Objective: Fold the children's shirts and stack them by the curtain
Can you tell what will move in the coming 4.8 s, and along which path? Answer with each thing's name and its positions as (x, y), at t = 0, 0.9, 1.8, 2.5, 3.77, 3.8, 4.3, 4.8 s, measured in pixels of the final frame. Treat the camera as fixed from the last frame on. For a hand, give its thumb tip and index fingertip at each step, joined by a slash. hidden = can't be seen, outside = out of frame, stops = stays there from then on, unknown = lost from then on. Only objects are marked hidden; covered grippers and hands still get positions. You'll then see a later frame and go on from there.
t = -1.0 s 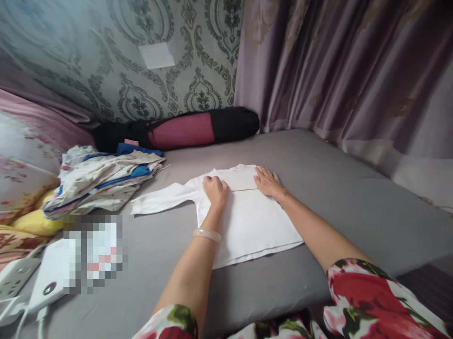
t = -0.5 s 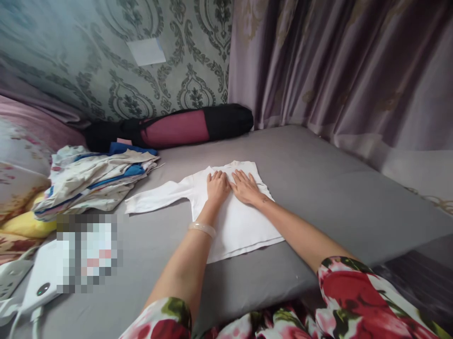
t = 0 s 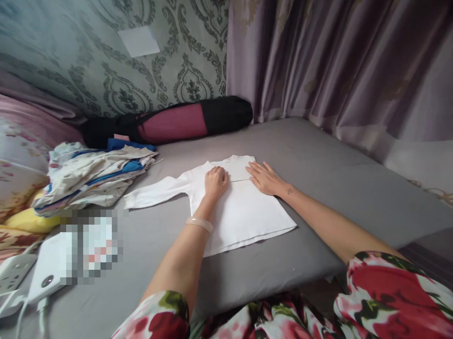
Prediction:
white long-sleeved children's shirt: (236, 204) (236, 204) (236, 204) (229, 200) (228, 199) (228, 199) (224, 201) (230, 201)
left hand: (226, 173)/(227, 174) (230, 177)/(224, 170) (222, 181)/(214, 174) (171, 182)/(170, 179) unknown
right hand: (252, 178)/(246, 169) (232, 177)/(234, 169) (228, 167)/(230, 159) (192, 182)/(192, 173) (187, 184)/(189, 173) (187, 184)/(189, 174) (193, 172)/(189, 167) (227, 161)/(219, 168)

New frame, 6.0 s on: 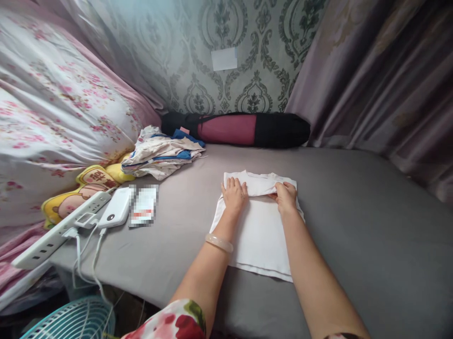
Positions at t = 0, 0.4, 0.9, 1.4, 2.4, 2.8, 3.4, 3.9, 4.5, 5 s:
white long-sleeved children's shirt: hidden (259, 221) (260, 220) (260, 220) (260, 220) (260, 220) (260, 220) (260, 220) (260, 220) (260, 212)
left hand: (244, 184)/(239, 179) (250, 186)/(237, 179) (258, 185)/(253, 176) (259, 187)/(256, 179) (249, 190)/(244, 178) (247, 188)/(243, 178) (247, 189)/(243, 178) (242, 206)/(244, 196) (251, 268)/(250, 261) (251, 246)/(251, 243)

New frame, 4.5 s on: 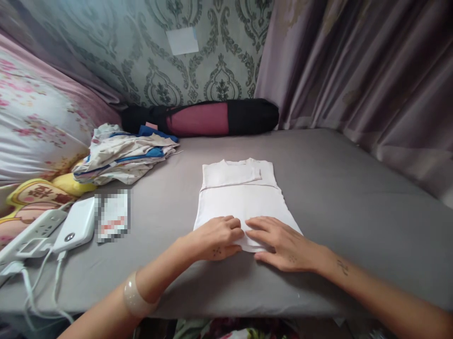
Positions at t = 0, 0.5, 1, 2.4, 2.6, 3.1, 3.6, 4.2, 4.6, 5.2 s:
white long-sleeved children's shirt: (242, 201) (242, 195) (242, 192) (242, 183) (242, 181) (242, 180) stops
left hand: (239, 250)/(238, 243) (237, 229)/(237, 227) (206, 221)/(206, 222) (201, 174)/(203, 177) (201, 171)/(204, 172) (203, 166)/(205, 168) (205, 163)/(206, 166) (206, 166)/(205, 169) (205, 166)/(203, 168) (211, 165)/(210, 163)
right hand: (258, 255)/(246, 238) (272, 231)/(253, 224) (284, 210)/(275, 212) (278, 173)/(278, 176) (277, 170)/(278, 173) (275, 166)/(276, 169) (273, 164)/(274, 169) (274, 167)/(275, 169) (275, 168)/(275, 170) (274, 163)/(271, 163)

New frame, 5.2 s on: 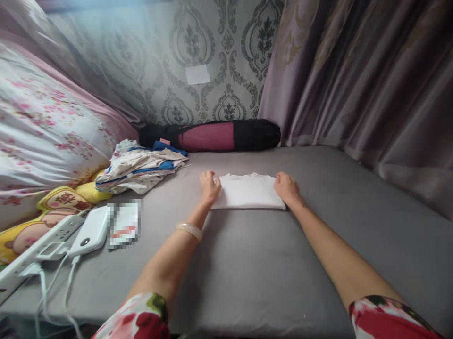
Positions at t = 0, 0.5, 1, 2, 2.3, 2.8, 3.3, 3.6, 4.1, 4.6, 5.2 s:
left hand: (217, 178)/(216, 176) (242, 190)/(241, 181) (240, 188)/(239, 182) (234, 186)/(228, 180) (234, 187)/(228, 181) (228, 186)/(221, 182) (227, 186)/(220, 181) (221, 186)/(213, 181) (221, 186)/(213, 181) (243, 190)/(236, 182) (216, 180)/(219, 177)
right hand: (277, 178)/(274, 178) (244, 189)/(242, 181) (243, 189)/(242, 181) (245, 189)/(244, 180) (245, 189)/(245, 181) (254, 186)/(257, 178) (256, 186)/(259, 178) (264, 184)/(269, 178) (263, 183)/(269, 178) (251, 187)/(252, 180) (230, 186)/(234, 179)

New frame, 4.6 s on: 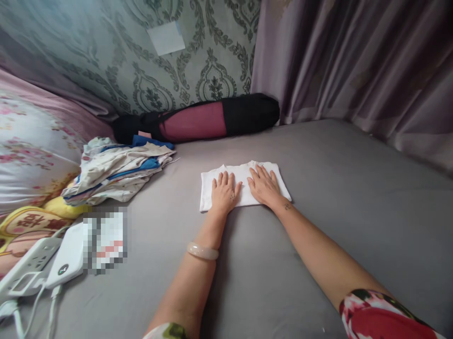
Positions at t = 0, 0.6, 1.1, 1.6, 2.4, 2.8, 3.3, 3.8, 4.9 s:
left hand: (241, 184)/(233, 174) (208, 175)/(211, 171) (195, 171)/(198, 169) (176, 178)/(189, 171) (167, 179)/(184, 172) (214, 173)/(219, 169) (229, 182)/(229, 176) (231, 181)/(230, 174) (229, 181)/(223, 175)
right hand: (249, 178)/(250, 169) (225, 181)/(229, 171) (220, 181)/(222, 171) (214, 184)/(215, 173) (202, 186)/(201, 176) (229, 181)/(228, 171) (235, 183)/(233, 172) (242, 179)/(243, 167) unknown

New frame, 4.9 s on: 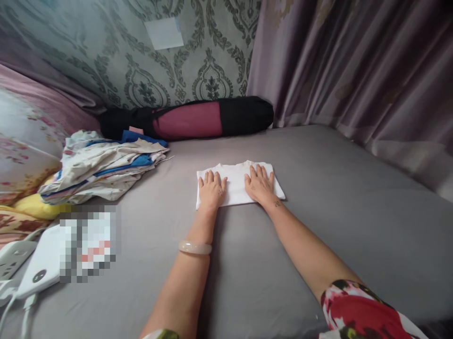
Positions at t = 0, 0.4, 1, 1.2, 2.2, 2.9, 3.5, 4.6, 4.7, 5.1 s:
white long-sleeved children's shirt: (238, 185) (238, 185) (238, 185) (237, 185) (240, 177) (237, 165) (236, 183) stops
left hand: (225, 179)/(220, 174) (219, 177)/(214, 171) (215, 172)/(215, 171) (210, 173)/(211, 169) (200, 163)/(203, 162) (195, 165)/(201, 162) (197, 192)/(208, 191) (236, 181)/(234, 172) (236, 180)/(234, 172) (237, 176)/(234, 169)

